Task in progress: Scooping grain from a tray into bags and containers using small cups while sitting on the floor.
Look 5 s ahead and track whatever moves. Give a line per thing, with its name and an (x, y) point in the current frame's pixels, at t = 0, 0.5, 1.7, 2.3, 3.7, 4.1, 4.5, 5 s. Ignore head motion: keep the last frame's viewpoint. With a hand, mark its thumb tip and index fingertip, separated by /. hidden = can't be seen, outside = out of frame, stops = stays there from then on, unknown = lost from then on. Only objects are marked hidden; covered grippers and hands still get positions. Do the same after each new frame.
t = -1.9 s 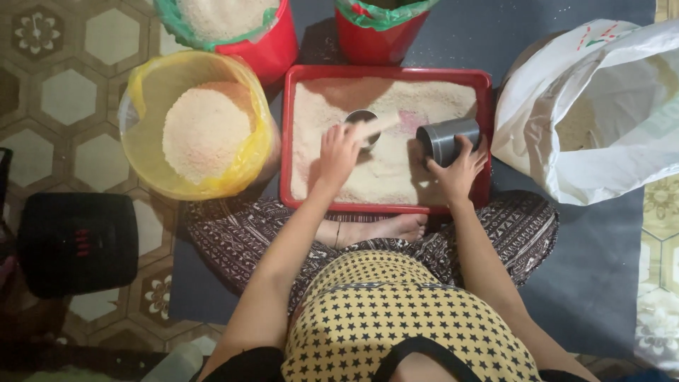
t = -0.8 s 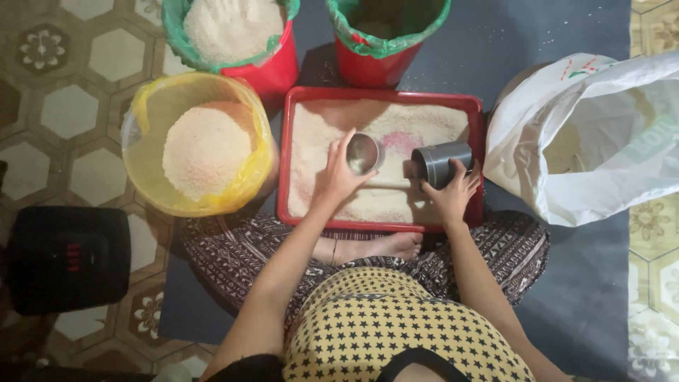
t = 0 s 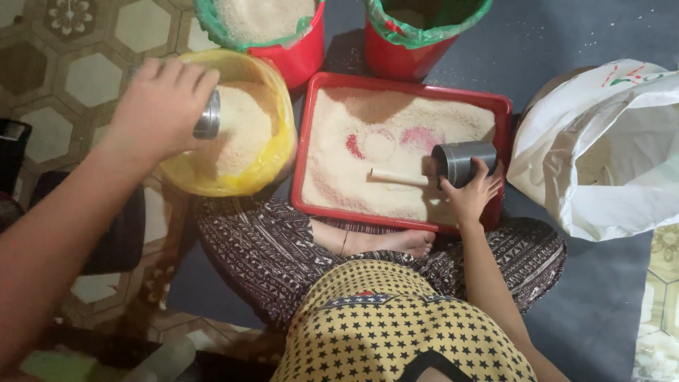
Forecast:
small shiny metal cup: (191, 109) (259, 88) (348, 144) (360, 140) (394, 145) stops
large dark gray cup: (465, 162) (465, 158) (474, 162) (477, 170) (433, 114) (439, 120) (441, 165) (451, 123)
pale leveling stick: (400, 178) (400, 178) (413, 170) (391, 122) (379, 119) (383, 127) (362, 131) (356, 120)
left hand: (206, 127)/(205, 66) (276, 120)/(265, 49) (406, 166)/(405, 159) (374, 155)/(369, 155) (372, 119)/(374, 112) (368, 127)/(371, 125) (348, 138)/(346, 136) (357, 144)/(350, 141)
right hand: (442, 182)/(475, 158) (442, 180)/(477, 154) (450, 179)/(483, 151) (445, 180)/(484, 166) (410, 150)/(433, 117) (416, 154)/(435, 122) (421, 186)/(449, 163) (420, 155)/(456, 126)

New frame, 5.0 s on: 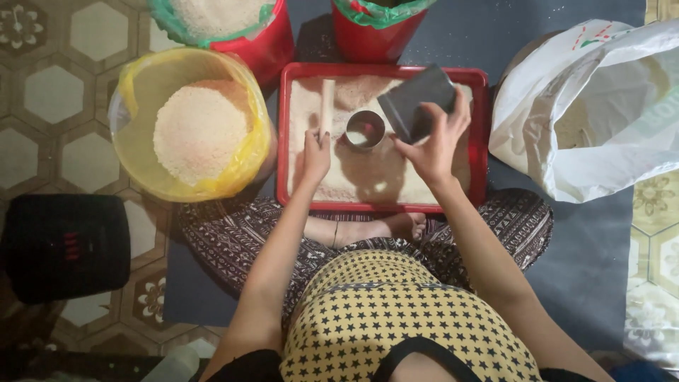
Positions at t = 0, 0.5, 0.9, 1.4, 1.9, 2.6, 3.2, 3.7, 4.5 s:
small shiny metal cup: (365, 131) (365, 131) (365, 131) (358, 134) (311, 134) (121, 121) (267, 83) (314, 122) (332, 131)
large dark gray cup: (418, 103) (406, 91) (440, 137) (442, 146) (441, 145) (439, 143) (442, 138) (437, 98) (452, 99)
pale leveling stick: (327, 109) (344, 107) (378, 144) (367, 162) (367, 162) (367, 162) (367, 162) (367, 162) (382, 158)
left hand: (330, 134)/(323, 131) (339, 130)/(333, 117) (360, 147)/(362, 138) (370, 158)/(358, 144) (340, 152)/(306, 148) (187, 133)/(151, 88) (296, 109)/(255, 49) (333, 136)/(318, 130) (373, 165)/(372, 155)
right hand: (392, 139)/(423, 105) (386, 131)/(401, 99) (416, 161)/(440, 134) (421, 162)/(452, 142) (420, 164)/(451, 143) (420, 163)/(449, 137) (422, 157)/(454, 131) (406, 109)/(443, 89) (433, 139)/(424, 109)

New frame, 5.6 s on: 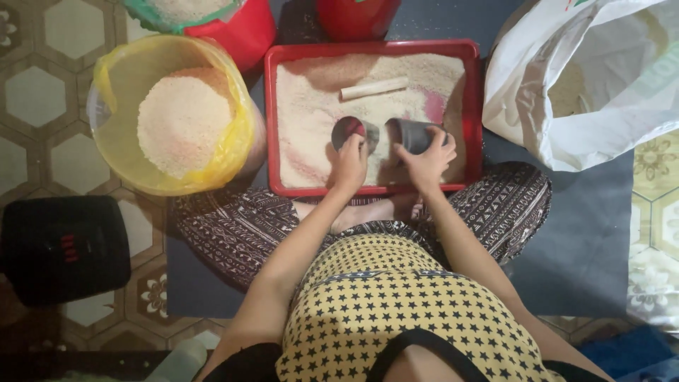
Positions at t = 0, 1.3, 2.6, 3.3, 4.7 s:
small shiny metal cup: (354, 136) (350, 113) (350, 113) (338, 116) (67, 74)
large dark gray cup: (416, 137) (418, 87) (431, 121) (436, 119) (432, 116)
pale leveling stick: (373, 89) hidden (340, 83) (348, 152) (348, 152)
left hand: (367, 144)/(364, 143) (368, 87)/(369, 88) (336, 101)/(329, 88) (349, 143)/(335, 120) (138, 90)/(143, 53)
right hand: (392, 146)/(427, 129) (394, 125)/(405, 91) (406, 142)/(426, 120) (409, 141)/(439, 118) (408, 139)/(435, 110)

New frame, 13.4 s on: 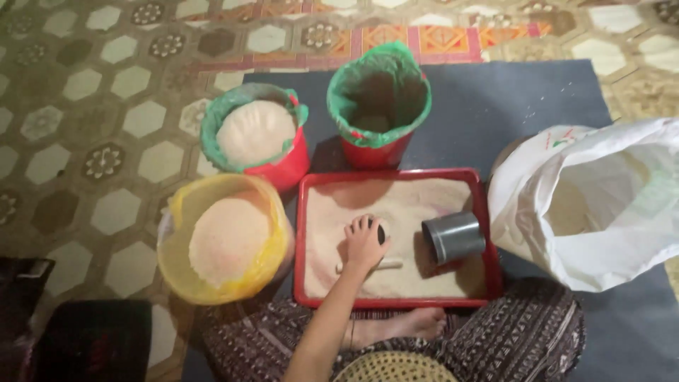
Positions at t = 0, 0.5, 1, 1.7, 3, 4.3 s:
small shiny metal cup: (371, 233) (352, 243) (342, 234) (331, 227) (361, 229) (361, 229)
large dark gray cup: (454, 237) (454, 237) (454, 237) (435, 215) (390, 201) (438, 235)
left hand: (390, 238)/(380, 222) (369, 248)/(360, 231) (355, 248)/(341, 223) (342, 233)/(337, 229) (355, 285)/(357, 266) (377, 259)/(374, 243)

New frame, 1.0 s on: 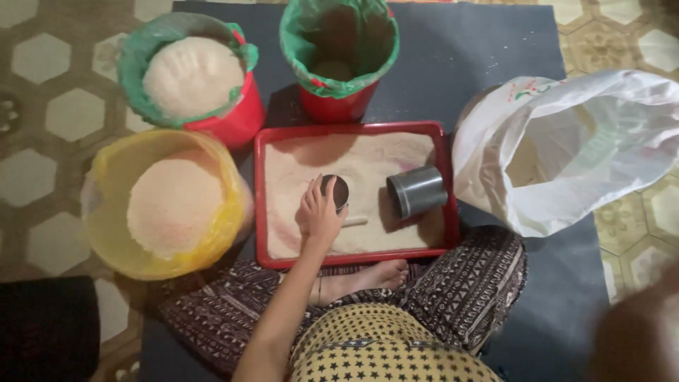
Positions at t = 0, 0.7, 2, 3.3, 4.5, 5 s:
small shiny metal cup: (333, 192) (321, 185) (353, 186) (353, 186) (147, 172) (109, 192)
large dark gray cup: (417, 192) (431, 172) (386, 159) (433, 193) (421, 199) (420, 198)
pale leveling stick: (342, 223) (342, 223) hidden (370, 224) (355, 222) (355, 222)
left hand: (346, 206)/(332, 180) (333, 191)/(327, 186) (346, 241)/(347, 223) (368, 217)/(366, 201) (192, 192)/(110, 142) (175, 196)/(169, 173)
right hand: (541, 222)/(556, 195) (405, 193)/(428, 167) (365, 190)/(372, 160) (407, 210)/(435, 190) stops

